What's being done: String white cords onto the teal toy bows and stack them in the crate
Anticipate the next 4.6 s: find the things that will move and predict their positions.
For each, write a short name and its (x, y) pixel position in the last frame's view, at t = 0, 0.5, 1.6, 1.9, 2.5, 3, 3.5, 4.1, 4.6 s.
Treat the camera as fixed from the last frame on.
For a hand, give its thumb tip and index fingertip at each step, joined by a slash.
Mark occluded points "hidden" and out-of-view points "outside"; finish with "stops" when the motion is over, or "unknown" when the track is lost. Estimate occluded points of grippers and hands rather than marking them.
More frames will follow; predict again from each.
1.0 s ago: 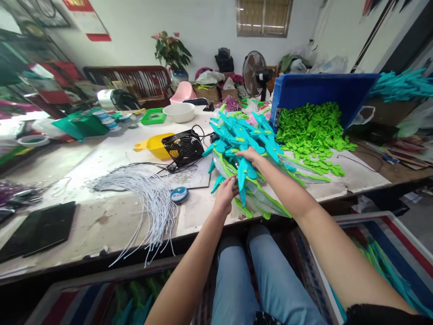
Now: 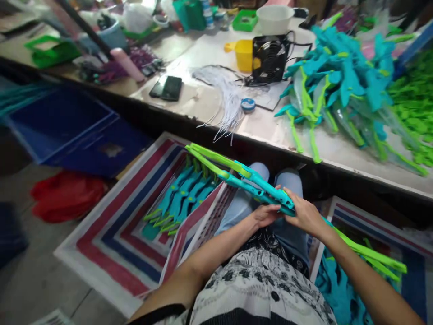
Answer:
teal and green toy bow: (279, 205) (275, 204) (258, 207) (263, 206) (281, 208) (281, 208) (270, 213) (262, 212) (247, 211)
teal and green toy bow: (283, 197) (282, 196) (272, 177) (272, 177) (269, 178) (267, 174) stops
white cord: hidden hidden hidden (232, 126) (300, 174) (310, 194) (304, 189) (303, 187) (315, 193)
white cord: hidden hidden hidden (233, 128) (301, 172) (317, 189) (316, 197) (316, 197) (315, 192)
left hand: (281, 206)/(284, 190) (267, 227)/(269, 220) (260, 225)/(268, 208) (263, 223)/(264, 208) (273, 185)/(271, 170) (300, 208)/(296, 204) (336, 252)/(340, 253) (350, 259)/(345, 260) (321, 257)/(323, 262)
right hand: (287, 211)/(282, 186) (288, 206)/(278, 194) (227, 133)/(226, 137) (224, 133)/(226, 138) (363, 203)/(358, 206) (363, 245)/(362, 250) (354, 256)/(349, 259) (352, 258)/(343, 253) (367, 218)/(358, 217)

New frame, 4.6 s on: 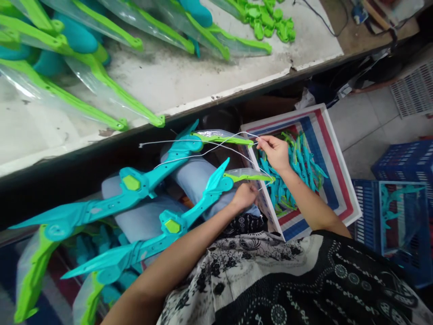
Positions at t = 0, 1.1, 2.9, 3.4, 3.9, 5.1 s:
teal and green toy bow: (173, 227) (173, 227) (192, 211) (194, 208) (205, 215) (201, 219)
teal and green toy bow: (132, 184) (133, 183) (140, 180) stops
white cord: (216, 144) (254, 165) (157, 287) outside outside outside
white cord: (206, 151) (203, 142) (197, 138) hidden hidden hidden
left hand: (256, 192)/(258, 197) (250, 193)/(249, 193) outside outside/(116, 308) outside outside
right hand: (258, 138)/(255, 141) (244, 147)/(241, 140) (252, 182)/(245, 170) (154, 252)/(139, 241) (186, 242)/(164, 236) (179, 248)/(163, 237)

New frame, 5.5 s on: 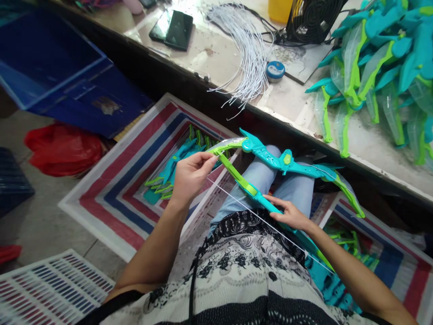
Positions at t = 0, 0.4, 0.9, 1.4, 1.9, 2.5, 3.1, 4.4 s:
teal and green toy bow: (279, 213) (276, 216) (277, 222) (283, 223) (265, 199) (262, 195) (259, 186) (274, 219)
white cord: (264, 221) (263, 230) (249, 227) (237, 201) (242, 212) (243, 211) (251, 216) (238, 213)
left hand: (218, 159)/(216, 161) (217, 163)/(215, 155) (212, 166)/(211, 159) (222, 161)/(222, 159) (203, 154)/(199, 154) (211, 157)/(206, 159) (206, 151)/(205, 153) (207, 174)/(207, 179)
right hand: (270, 215)/(260, 196) (265, 210)/(259, 193) (208, 162)/(207, 163) (267, 105)/(265, 114) (209, 159)/(208, 162) (209, 153)/(202, 157) (210, 151)/(203, 153) (202, 173)/(198, 173)

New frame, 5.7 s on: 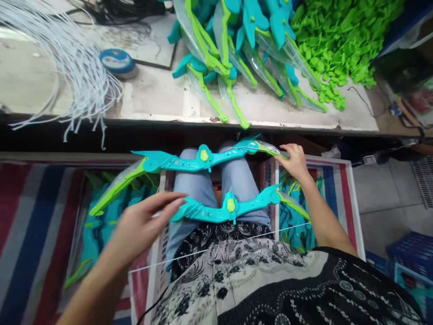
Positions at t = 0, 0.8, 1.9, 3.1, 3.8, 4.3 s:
teal and green toy bow: (204, 157) (205, 155) (218, 155) (213, 172) stops
white cord: (247, 148) (252, 153) (220, 200) (223, 199) (203, 191) (202, 189)
left hand: (180, 205)/(182, 201) (279, 175)/(280, 166) (107, 221)/(107, 240) (158, 190)/(172, 185) (52, 182)/(56, 189) (62, 167)/(67, 173)
right hand: (275, 155)/(278, 147) (283, 164)/(284, 148) (278, 163)/(277, 148) (207, 173)/(196, 163) stops

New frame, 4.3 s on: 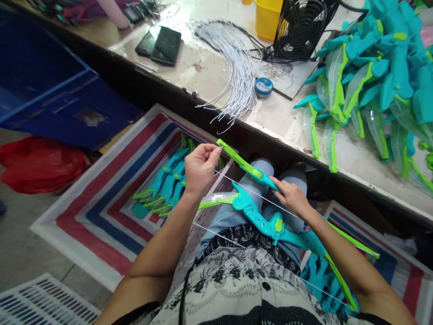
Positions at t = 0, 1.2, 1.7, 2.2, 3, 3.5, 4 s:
teal and green toy bow: (286, 194) (268, 201) (281, 201) (293, 200) (285, 204) stops
white cord: (271, 203) (267, 216) (278, 210) (286, 207) (300, 223) (306, 228) (322, 259)
left hand: (223, 148)/(220, 152) (213, 166)/(211, 162) unknown
right hand: (274, 190)/(269, 177) (206, 163)/(211, 165) (236, 117)/(240, 132) (200, 166)/(204, 170) (206, 157)/(194, 151) (209, 154)/(206, 156) (216, 158)/(215, 162)

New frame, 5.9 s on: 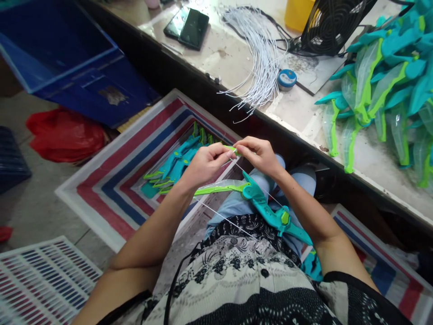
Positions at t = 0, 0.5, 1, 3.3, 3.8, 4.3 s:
teal and green toy bow: (284, 218) (284, 218) (284, 218) hidden (200, 177) (204, 176)
teal and green toy bow: (284, 183) (284, 183) (295, 191) hidden (199, 174) (198, 182)
white cord: (244, 230) (244, 230) (244, 230) hidden (193, 176) (195, 175)
white cord: (272, 198) (272, 197) (272, 202) hidden (190, 170) (192, 170)
right hand: (236, 146)/(233, 152) (236, 148)/(232, 152) (249, 152)/(246, 153) (220, 102)/(210, 77) (215, 99)/(197, 67) (209, 98)/(195, 69)

